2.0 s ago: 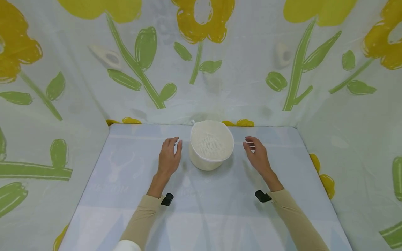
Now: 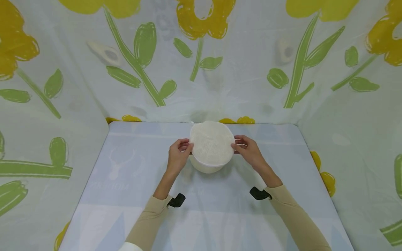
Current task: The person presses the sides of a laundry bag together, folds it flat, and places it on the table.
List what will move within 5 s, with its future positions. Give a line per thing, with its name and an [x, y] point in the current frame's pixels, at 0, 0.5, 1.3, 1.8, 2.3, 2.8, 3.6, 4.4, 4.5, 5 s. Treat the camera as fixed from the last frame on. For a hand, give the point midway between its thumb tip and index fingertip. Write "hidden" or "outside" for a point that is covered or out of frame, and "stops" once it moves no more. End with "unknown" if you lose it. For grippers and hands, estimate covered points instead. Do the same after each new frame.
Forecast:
white round mesh laundry bag: [212, 146] [212, 150] [211, 158] [211, 162] [211, 164] [210, 165] [210, 167] stops
left hand: [190, 143] [189, 146] [189, 153] [190, 157] [190, 159] [189, 161] [190, 164] [191, 167] stops
right hand: [231, 141] [232, 144] [231, 151] [230, 155] [230, 157] [230, 159] [228, 163] stops

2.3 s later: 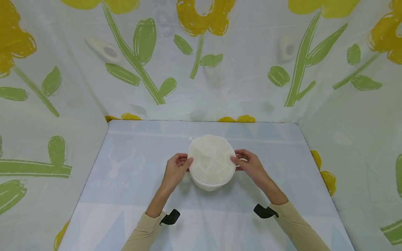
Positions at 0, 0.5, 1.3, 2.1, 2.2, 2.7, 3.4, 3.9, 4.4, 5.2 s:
left hand: [190, 158] [189, 160] [190, 163] [191, 165] [191, 166] [190, 167] [191, 165] [196, 165] [202, 168] [203, 169]
right hand: [230, 156] [230, 158] [228, 162] [228, 164] [228, 164] [227, 164] [228, 164] [225, 163] [219, 168] [218, 169]

